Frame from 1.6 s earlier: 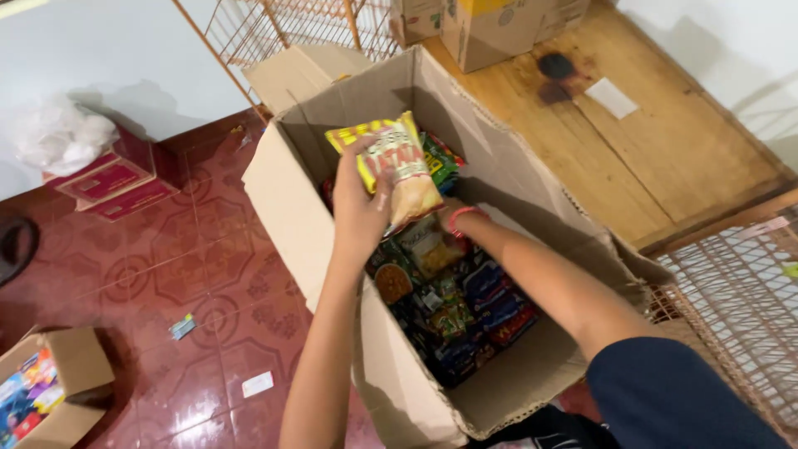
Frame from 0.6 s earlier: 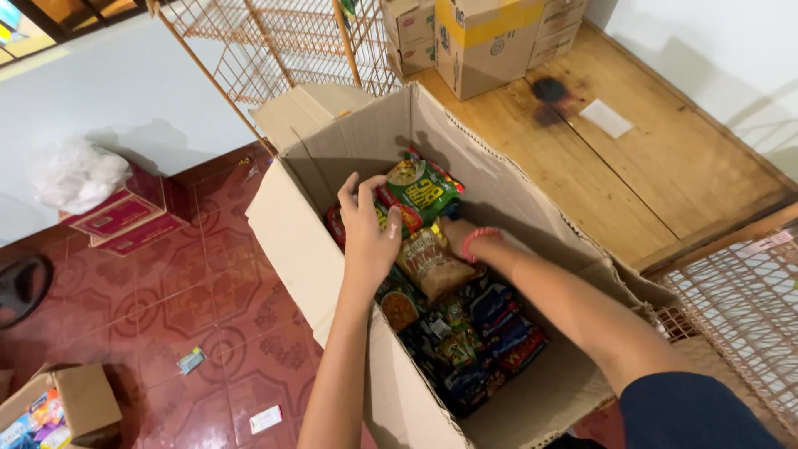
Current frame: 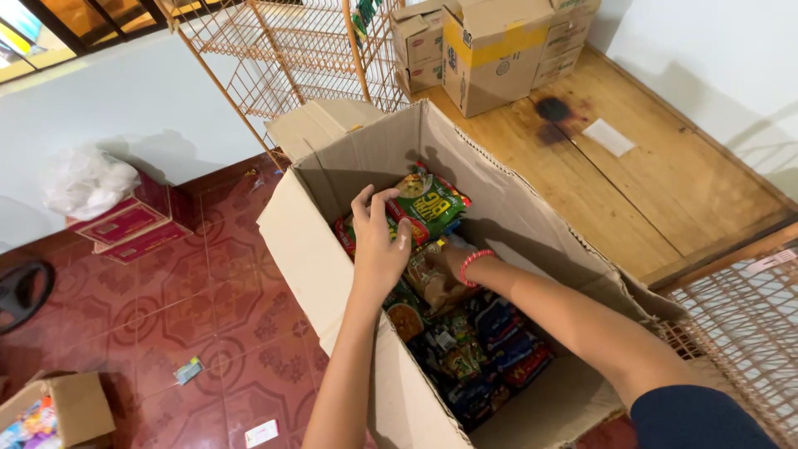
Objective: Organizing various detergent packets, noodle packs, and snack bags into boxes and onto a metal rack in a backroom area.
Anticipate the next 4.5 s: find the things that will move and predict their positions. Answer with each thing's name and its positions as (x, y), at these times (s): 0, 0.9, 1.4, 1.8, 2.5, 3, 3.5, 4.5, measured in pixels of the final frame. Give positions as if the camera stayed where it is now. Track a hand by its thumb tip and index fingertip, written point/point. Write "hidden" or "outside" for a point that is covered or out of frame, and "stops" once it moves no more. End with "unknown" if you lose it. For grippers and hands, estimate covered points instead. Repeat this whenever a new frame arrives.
yellow and tan snack bag: (435, 277) (397, 340) stops
red Marty's Cracklin' bag: hidden hidden outside outside (783, 212) (775, 231) (708, 203) (793, 165)
red Marty's Cracklin' bag: hidden hidden (716, 214) (716, 214) (716, 214) (716, 214) (683, 210) (652, 233)
left hand: (405, 224)/(396, 194) (582, 312)/(603, 268) (546, 258)/(555, 244) (522, 233)/(533, 226) (595, 256)/(610, 241) (661, 270)/(647, 213) (613, 198)/(593, 178) (626, 209)/(619, 195)
right hand: (447, 285)/(426, 261) (596, 278)/(569, 245) (614, 261)/(594, 243) (644, 245)/(642, 239) (726, 252)/(738, 236) (689, 227)/(701, 193) (669, 240)/(679, 214) (698, 221)/(708, 200)

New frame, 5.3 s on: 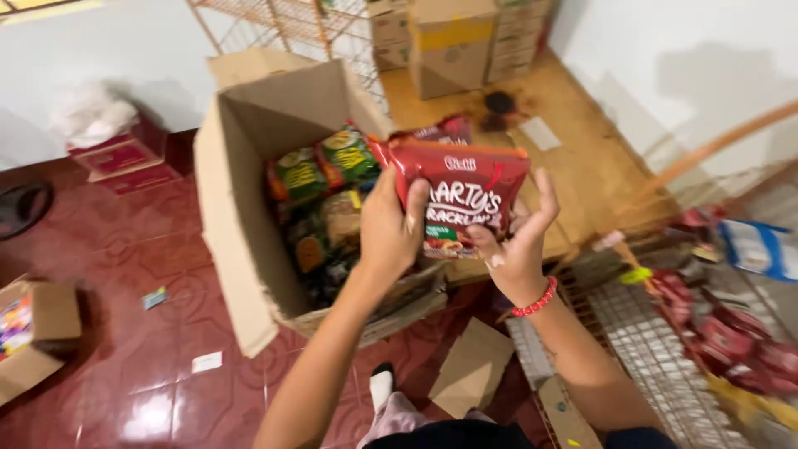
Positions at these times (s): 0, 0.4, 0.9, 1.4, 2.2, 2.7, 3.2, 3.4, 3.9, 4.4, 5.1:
red Marty's Cracklin' bag: (430, 133) (279, 168) (275, 186) (298, 209) (366, 211) (412, 223) (426, 265) (425, 273) (409, 293) (366, 280) (270, 252)
red Marty's Cracklin' bag: (459, 200) (353, 190) (366, 254) (416, 235) (295, 251) stops
left hand: (420, 176)/(415, 160) (283, 160)/(288, 157) (285, 205)/(267, 183) (304, 233)/(290, 212) (343, 229)/(349, 217) (429, 269)/(431, 249) (419, 261)/(422, 251) (421, 258)/(425, 245) (384, 281)/(391, 272) (423, 291)/(457, 281) (516, 336)/(536, 334)
right hand: (474, 227)/(520, 170) (391, 231)/(395, 154) (406, 267)/(375, 219) (424, 258)/(424, 254) (379, 226)/(393, 186) (420, 234)/(397, 213) (429, 273)/(419, 240) (434, 266)/(417, 235) (426, 276)/(428, 269) (454, 305)/(456, 277) (627, 354)/(620, 339)

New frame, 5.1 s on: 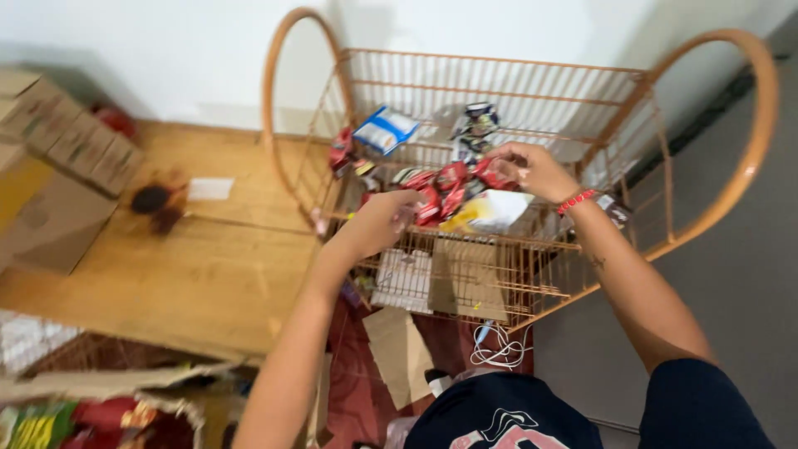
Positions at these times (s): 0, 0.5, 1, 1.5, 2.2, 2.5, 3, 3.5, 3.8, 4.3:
yellow and white Funky snack bag: (489, 212) (433, 217) (380, 176) (363, 199) (412, 177) (412, 185) (234, 231) (118, 307) (97, 319) (88, 315)
blue Mr. Chips bag: (385, 130) (385, 130) (385, 130) (385, 130) (431, 55) (412, 105) (184, 200) (68, 282) (180, 272) (280, 309)
left hand: (410, 213)/(422, 201) (389, 231)/(397, 216) (416, 201)/(373, 180) (361, 199)/(318, 197) (393, 162)/(389, 150) (374, 166)/(384, 153) (302, 220)/(254, 198) (154, 323)/(124, 310) (125, 332)/(101, 320) (99, 342)/(77, 328)
right hand: (493, 167)/(485, 162) (451, 230)/(432, 200) (422, 188)/(406, 174) (450, 162)/(430, 158) (476, 129)/(464, 108) (478, 157)/(457, 156) (357, 190)/(330, 164) (236, 163)/(215, 147) (217, 222)/(225, 206) (279, 296)/(256, 279)

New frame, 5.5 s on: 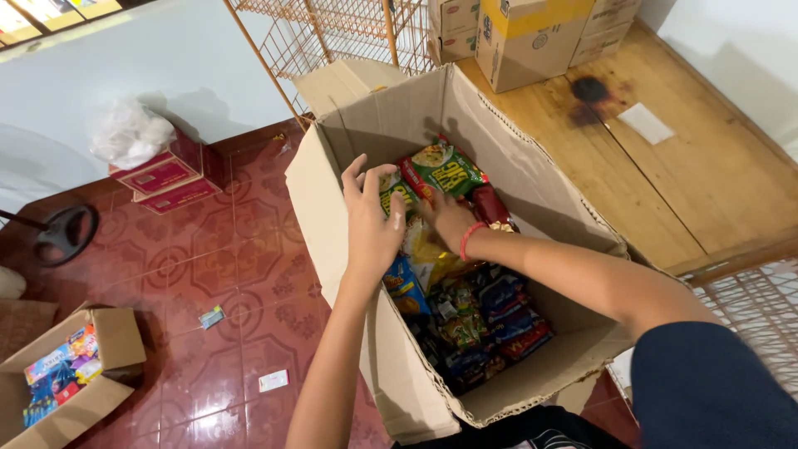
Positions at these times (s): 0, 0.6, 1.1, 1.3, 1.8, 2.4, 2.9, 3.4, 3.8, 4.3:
yellow and white Funky snack bag: (430, 253) (447, 223) (437, 267) (437, 267) (437, 267) hidden hidden hidden hidden hidden
brown coffee sachet: outside outside outside outside outside outside (692, 352) (687, 317) (685, 319) (675, 343)
left hand: (397, 195)/(392, 167) (417, 194)/(418, 170) (445, 228)/(454, 208) (479, 266)/(495, 251) (593, 343)/(632, 324) (579, 313)/(591, 310) (562, 306)/(573, 300) (564, 297)/(577, 270) (570, 297)/(578, 288) (600, 294)/(610, 278)
right hand: (435, 226)/(414, 206) (424, 284)/(406, 270) (464, 278)/(438, 260) (511, 263)/(497, 246) (625, 321)/(617, 304) (646, 338)/(652, 318) (649, 359)/(653, 335) (650, 321)/(684, 290) (705, 298)/(680, 289) (684, 318)/(668, 313)

